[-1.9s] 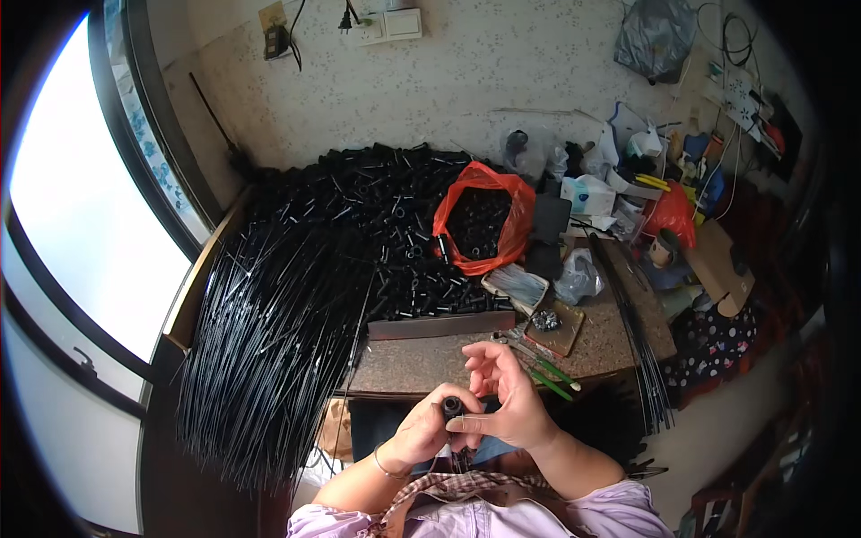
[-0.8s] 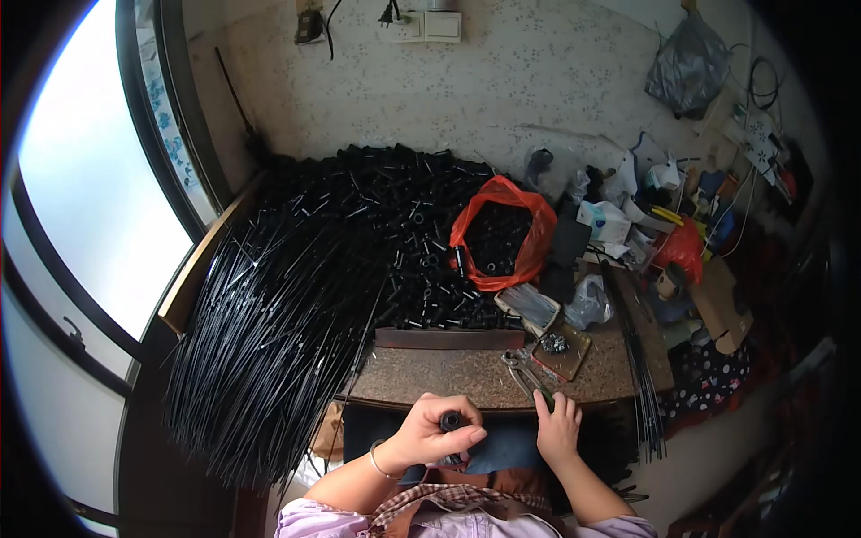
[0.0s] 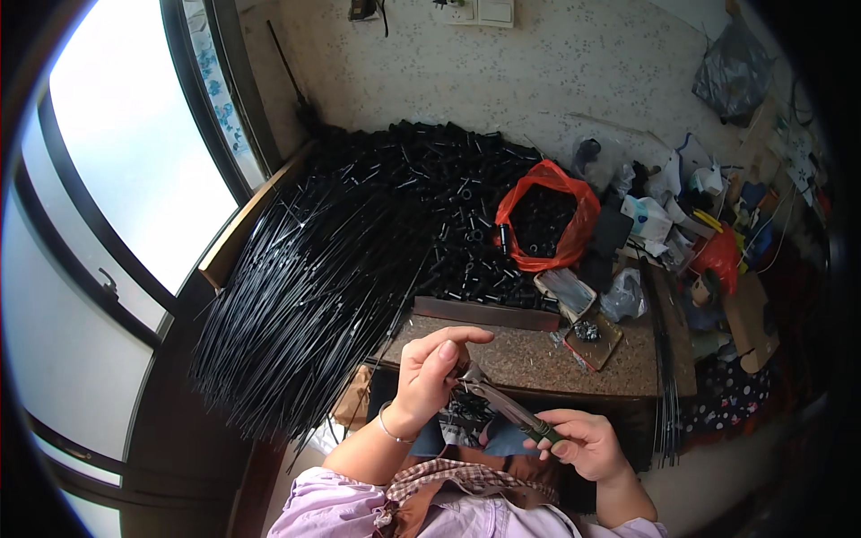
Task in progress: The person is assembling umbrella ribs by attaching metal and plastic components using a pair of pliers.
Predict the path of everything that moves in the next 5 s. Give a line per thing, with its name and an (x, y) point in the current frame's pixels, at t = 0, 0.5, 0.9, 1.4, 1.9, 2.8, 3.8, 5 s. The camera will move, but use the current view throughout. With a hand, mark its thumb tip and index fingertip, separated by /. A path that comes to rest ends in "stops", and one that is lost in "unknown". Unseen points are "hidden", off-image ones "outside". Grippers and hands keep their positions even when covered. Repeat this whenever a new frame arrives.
green-handled pliers: (511, 408) (525, 391) (547, 377) (536, 388) (526, 424) (562, 340) (617, 345) (519, 412)
umbrella rib assembly with black plastic hub: (457, 366) (448, 348) (467, 354) (471, 357) (482, 362) (487, 364) (519, 388) (468, 356)
left hand: (449, 338)/(482, 327) (475, 342)/(488, 338) (510, 385)/(493, 344) (519, 403)/(506, 348) (524, 383)/(511, 359) (527, 377)/(521, 344) (557, 406)/(546, 341) (512, 380)/(504, 341)
right hand: (550, 448)/(543, 443) (526, 453)/(526, 421) (565, 399)/(570, 367) (557, 402)/(574, 372) (527, 455)/(507, 445) (587, 345)/(587, 337) (546, 394)/(559, 374) (523, 446)/(508, 426)

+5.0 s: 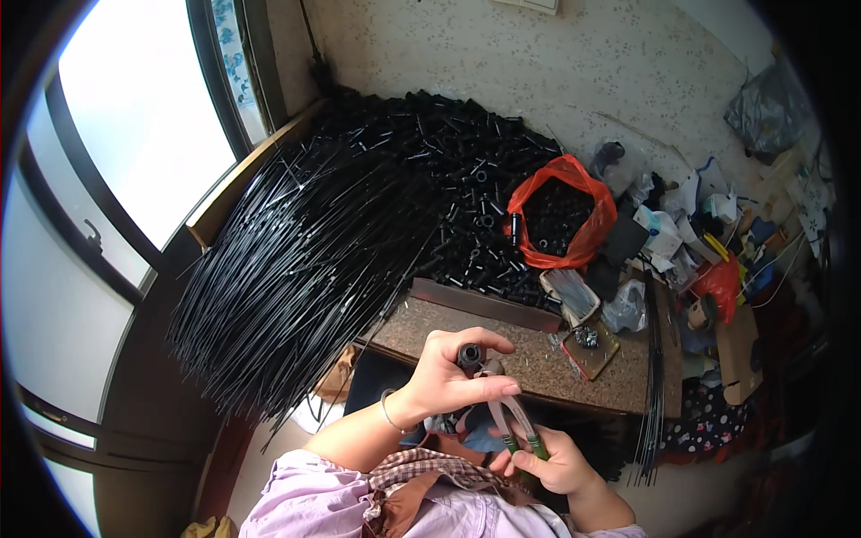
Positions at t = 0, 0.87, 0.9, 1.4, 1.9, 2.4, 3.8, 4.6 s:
green-handled pliers: (511, 417) (520, 432) (520, 432) (523, 420) (512, 421) (513, 418) (534, 358) (546, 365)
umbrella rib assembly with black plastic hub: (470, 356) (473, 375) (470, 376) (461, 366) (455, 374) (457, 365) (421, 380) hidden
left hand: (514, 388)/(510, 345) (516, 395)/(505, 362) (515, 396)/(504, 364) (518, 387)/(499, 355) (512, 400)/(481, 376) (520, 391)/(482, 358) (462, 386)/(473, 366) (425, 318)/(424, 300)
right hand: (513, 453)/(498, 429) (530, 463)/(508, 451) (532, 463)/(509, 455) (520, 452)/(520, 408) (512, 442)/(515, 404) (497, 445)/(503, 408) (532, 381)/(554, 372) (702, 377)/(717, 369)

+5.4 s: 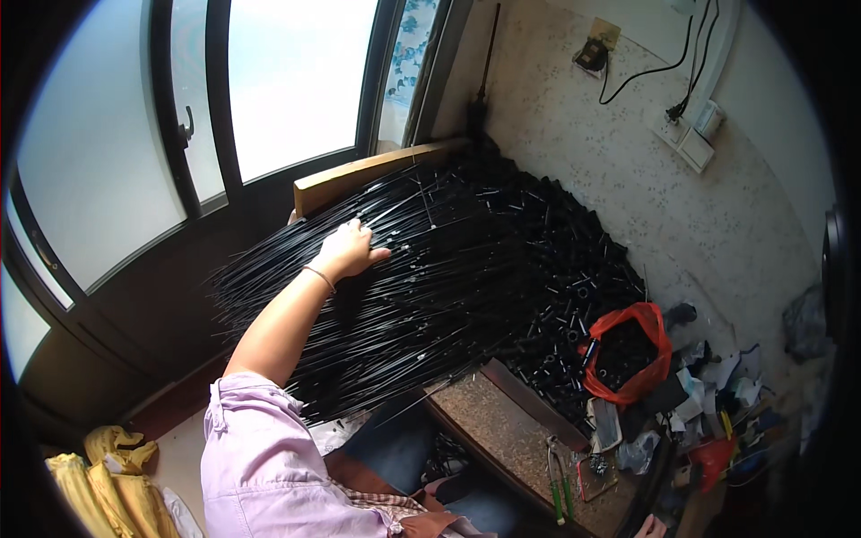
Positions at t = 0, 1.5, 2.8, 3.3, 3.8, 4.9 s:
bundle of black umbrella ribs: (363, 242) (413, 158) (594, 433) (594, 447) (595, 468) (586, 444)
single black umbrella rib: hidden hidden (501, 370) (376, 299) (413, 255) (470, 358)
left hand: (384, 254)/(363, 240) (421, 179)/(398, 183) (506, 376)/(495, 366) (385, 309)/(374, 301) (414, 246)/(405, 260) (448, 387)/(465, 375)
right hand: (651, 514)/(653, 516) (546, 489)/(553, 476) (562, 477)/(561, 463) (567, 481)/(567, 469) (570, 494)/(570, 483) (558, 481)/(552, 474)

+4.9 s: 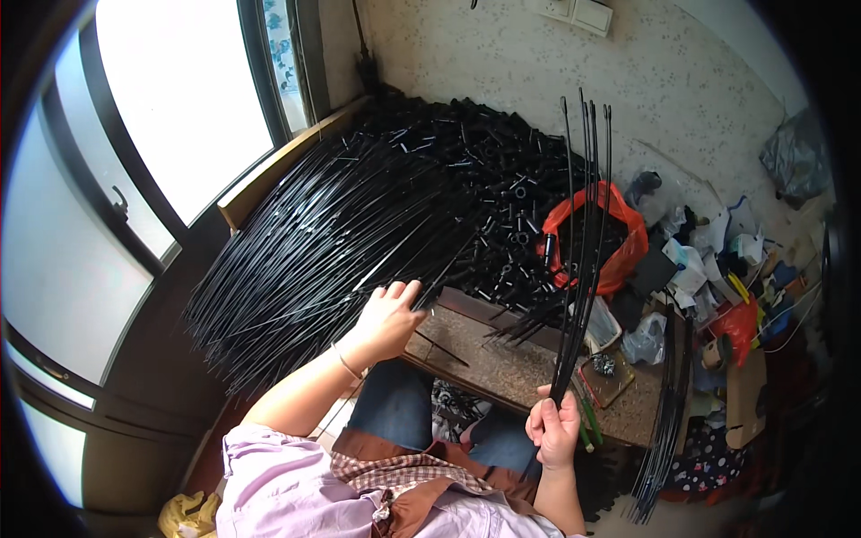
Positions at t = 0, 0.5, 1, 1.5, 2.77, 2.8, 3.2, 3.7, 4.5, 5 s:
bundle of black umbrella ribs: (569, 350) (574, 342) (564, 348) (557, 315) (505, 371) (505, 372) (506, 364) (525, 360) (519, 356) (522, 365)
single black umbrella rib: (420, 296) (384, 236) (380, 219) hidden hidden hidden hidden hidden hidden hidden
short thin metal wire: hidden hidden hidden hidden hidden hidden hidden hidden (571, 341) (568, 378)
left hand: (409, 331)/(422, 314) (385, 255)/(387, 228) (389, 237)/(380, 234) (572, 332)/(584, 323) (493, 419)/(515, 414) (494, 419)/(519, 413) (493, 408)/(518, 392) (536, 419)/(552, 408) (549, 379)/(559, 368) (551, 395)/(560, 380)
right hand: (549, 398)/(542, 391) (553, 394)/(546, 387) (545, 397)/(539, 390) (514, 411)/(509, 399) (564, 317)/(538, 305) (568, 317)/(547, 300) (510, 394)/(507, 381) (563, 418)/(543, 336) (585, 348)/(582, 339) (577, 402)/(577, 383)

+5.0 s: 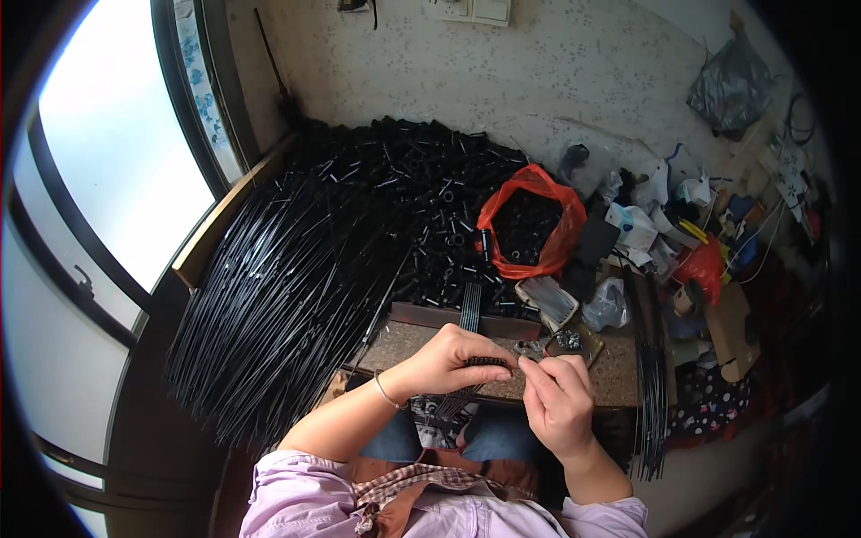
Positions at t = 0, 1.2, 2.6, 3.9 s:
bundle of black umbrella ribs: (471, 356) (452, 381) (450, 377) (453, 373)
short thin metal wire: hidden (545, 292) (476, 315) (469, 311)
left hand: (506, 379)/(513, 363) (439, 412)/(466, 376) (442, 424)/(462, 376) (434, 425)/(464, 374)
right hand: (535, 380)/(527, 362) (548, 297)/(549, 293) (486, 314)/(488, 311) (482, 311)/(480, 304)

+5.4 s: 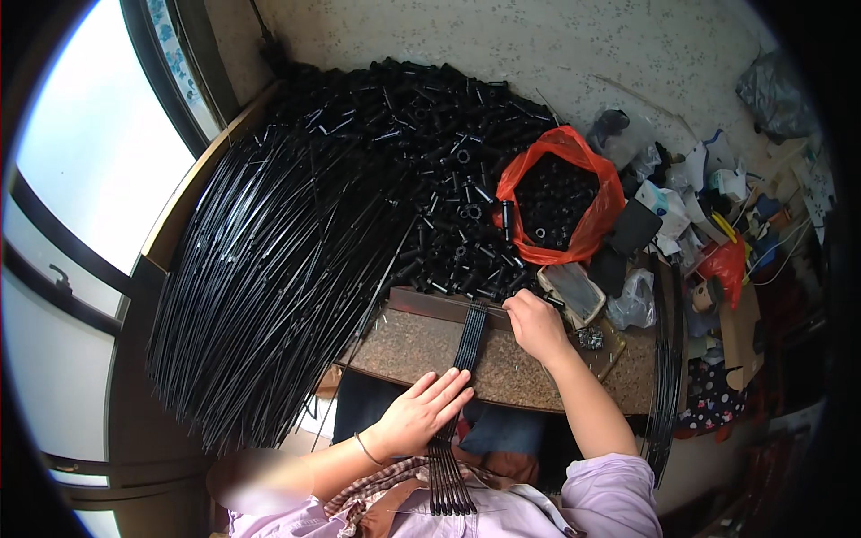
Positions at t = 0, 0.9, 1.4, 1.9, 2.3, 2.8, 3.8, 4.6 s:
bundle of black umbrella ribs: hidden (461, 383) (461, 382) (461, 411) (478, 472) (403, 351) (484, 443) (488, 415)
short thin metal wire: (495, 308) (496, 305) (491, 306) (476, 318) hidden hidden hidden (489, 369)
right hand: (513, 310)/(510, 309) (510, 302)/(515, 299) (511, 305)/(506, 300) (487, 460)/(447, 415) outside (478, 428)/(442, 414) (482, 384)/(465, 370) (507, 381)/(498, 377)

